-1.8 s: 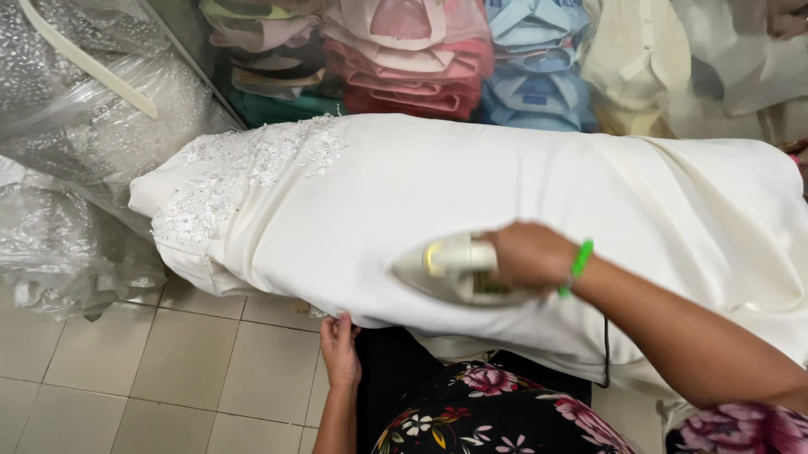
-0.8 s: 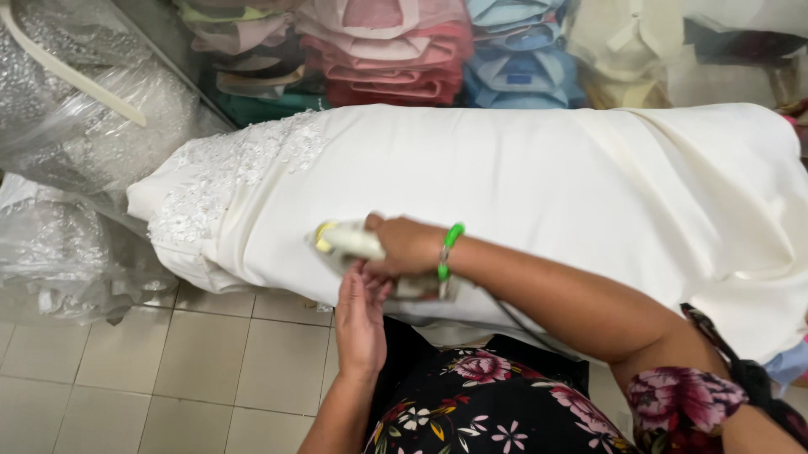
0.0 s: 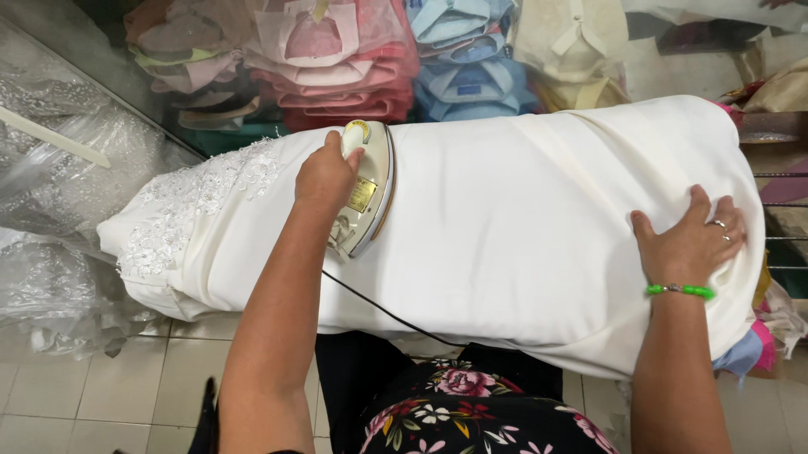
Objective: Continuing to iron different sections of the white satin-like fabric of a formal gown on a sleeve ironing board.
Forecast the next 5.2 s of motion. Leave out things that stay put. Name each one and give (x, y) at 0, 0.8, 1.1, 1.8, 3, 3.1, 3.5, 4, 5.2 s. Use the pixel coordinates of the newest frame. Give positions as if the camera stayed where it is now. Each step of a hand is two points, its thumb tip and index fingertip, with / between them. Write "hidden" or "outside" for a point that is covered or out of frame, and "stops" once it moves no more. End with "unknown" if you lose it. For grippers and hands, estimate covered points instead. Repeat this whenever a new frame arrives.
cream electric iron: (359, 189) (353, 177) (365, 224) (360, 167) (250, 246) (251, 260) (326, 293) (362, 207) (461, 309)
white satin gown with lace bodice: (442, 227) (434, 232) (430, 236) (437, 231) (418, 237) (417, 236) (426, 231) (420, 238) (449, 217)
left hand: (357, 161)/(339, 166) (355, 144)/(335, 143) (369, 199)/(353, 181) (364, 135)/(344, 137) (243, 219)/(226, 225) (247, 239)/(231, 244) (325, 275)/(303, 274) (368, 181)/(348, 174) (487, 332)/(465, 305)
right hand: (636, 223)/(695, 199) (675, 228)/(731, 207) (675, 230)/(729, 209) (681, 228)/(725, 204) (686, 222)/(725, 207) (686, 223)/(725, 206) (685, 223)/(722, 205) (683, 226)/(724, 208) (682, 232)/(725, 206)

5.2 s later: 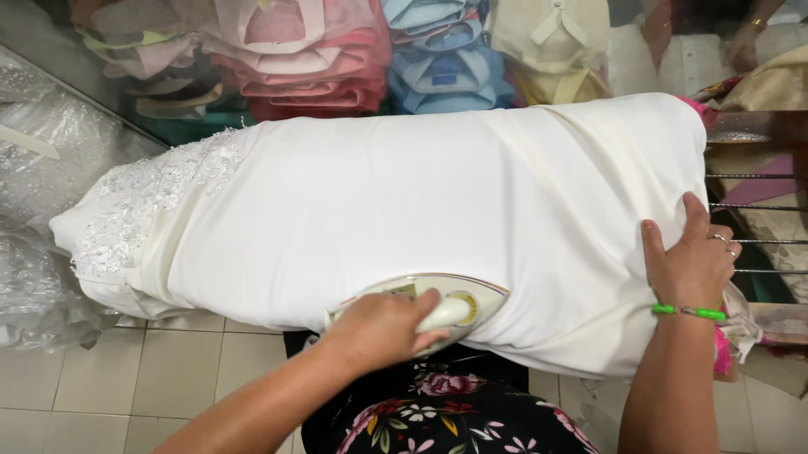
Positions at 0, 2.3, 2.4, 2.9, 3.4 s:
cream electric iron: (423, 313) (379, 274) (437, 265) (474, 241) (386, 187)
white satin gown with lace bodice: (404, 221) hidden (389, 238) stops
left hand: (447, 337)/(427, 308) (386, 252)/(367, 243) (463, 234)/(444, 229) (343, 257)/(319, 231) (302, 276)/(281, 256)

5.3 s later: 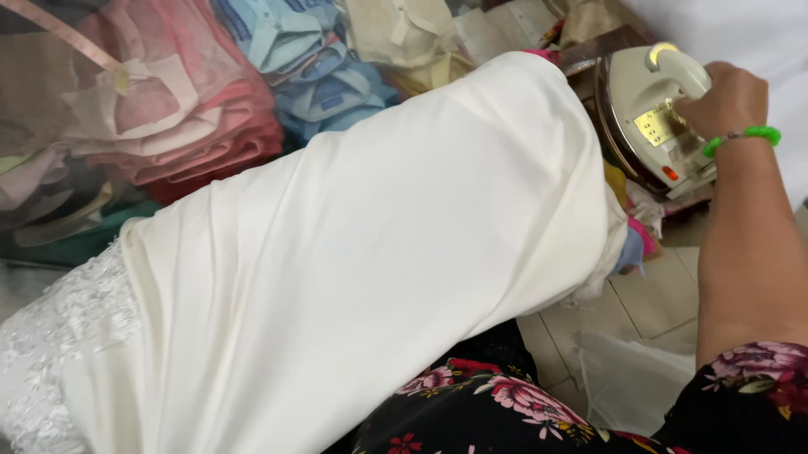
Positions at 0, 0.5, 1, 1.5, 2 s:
cream electric iron: (659, 116) (639, 109) stops
white satin gown with lace bodice: (328, 271) (328, 271) (348, 263) (344, 265) (338, 281)
right hand: (680, 107)/(693, 99) (634, 90)/(682, 48) (585, 100)/(602, 63) (560, 134)/(567, 129) (646, 264)/(643, 255)

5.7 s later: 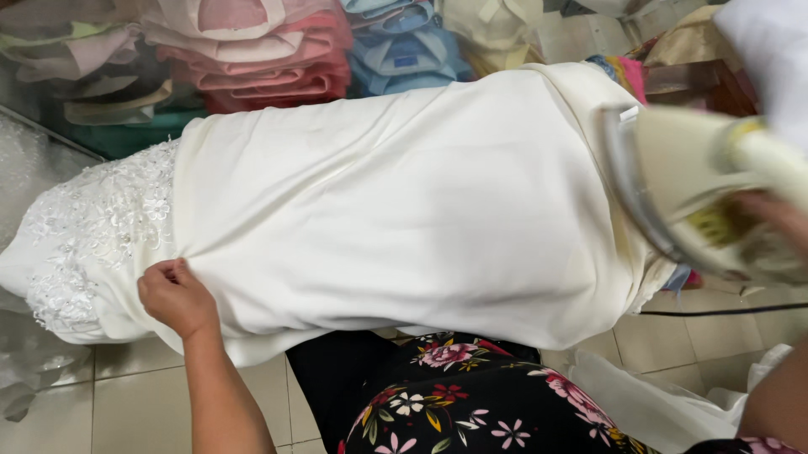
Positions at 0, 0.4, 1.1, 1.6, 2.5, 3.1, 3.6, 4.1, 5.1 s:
cream electric iron: (707, 195) (470, 259) (466, 246) (466, 135) (553, 137) (586, 297) (639, 273) (693, 248) (375, 168)
white satin gown with lace bodice: (353, 221) (350, 218) (345, 222) (352, 223) (343, 218) (367, 220) (378, 213) (359, 223) (352, 238)
left hand: (180, 267)/(176, 275) (201, 280)/(196, 289) (197, 281)/(193, 291) (196, 279)/(194, 290) (214, 274)/(196, 280) (422, 260)/(402, 239) (493, 213)/(491, 219) (363, 296)/(333, 289) (282, 356)/(284, 356)
right hand: (695, 194)/(742, 187) (500, 266)/(484, 233) (488, 250)/(475, 216) (473, 134)/(476, 106) (564, 130)/(575, 103) (624, 304)/(600, 282) unknown

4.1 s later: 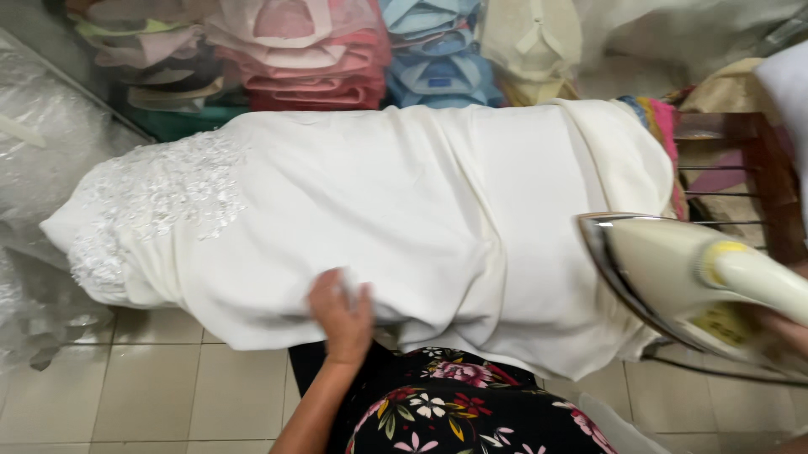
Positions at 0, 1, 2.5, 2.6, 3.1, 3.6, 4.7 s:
cream electric iron: (707, 296) (390, 178) (411, 135) (410, 145) (393, 236) (368, 204) (301, 219)
white satin gown with lace bodice: (372, 227) (365, 240) (358, 227) (357, 229) (355, 233) (358, 240) (362, 239)
left hand: (366, 297)/(339, 286) (283, 343)/(285, 344) (276, 348)/(279, 350) (272, 349)/(276, 349) stops
right hand: (717, 305)/(736, 298) (394, 175)/(395, 156) (422, 126)/(423, 113) (422, 140)/(422, 126) (419, 234)/(411, 218) (386, 200)/(379, 184) (316, 205)/(306, 192)

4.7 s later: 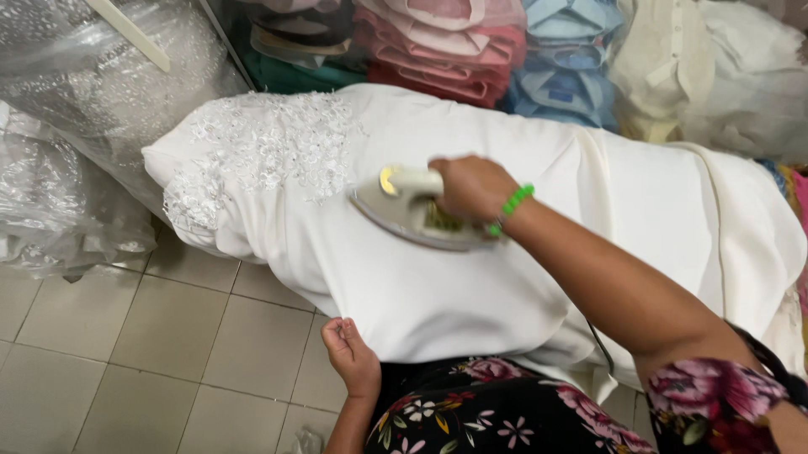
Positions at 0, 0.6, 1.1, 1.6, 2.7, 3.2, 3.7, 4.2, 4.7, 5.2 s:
cream electric iron: (427, 209) (463, 282) (549, 155) (453, 250) (578, 176) (543, 283) (551, 150) (507, 292) (571, 219) outside
white satin gown with lace bodice: (461, 240) (471, 235) (465, 236) (461, 232) (470, 229) (467, 234) (470, 235) (458, 244) (461, 243) (477, 234)
left hand: (345, 330)/(349, 331) (340, 330)/(343, 329) (337, 331)/(341, 332) (334, 333)/(337, 335) (328, 330)/(332, 332) (310, 336)/(311, 335) (306, 338)/(311, 339) (248, 357)/(253, 358) (274, 338)/(273, 347) (354, 241)/(327, 226)
right hand: (450, 200)/(435, 182) (490, 291)/(479, 269) (565, 155)/(565, 143) (473, 255)/(457, 237) (604, 179)/(598, 160) (577, 295)/(564, 278) (577, 148)/(570, 135) (540, 308)/(517, 291) (607, 228)/(596, 213) outside

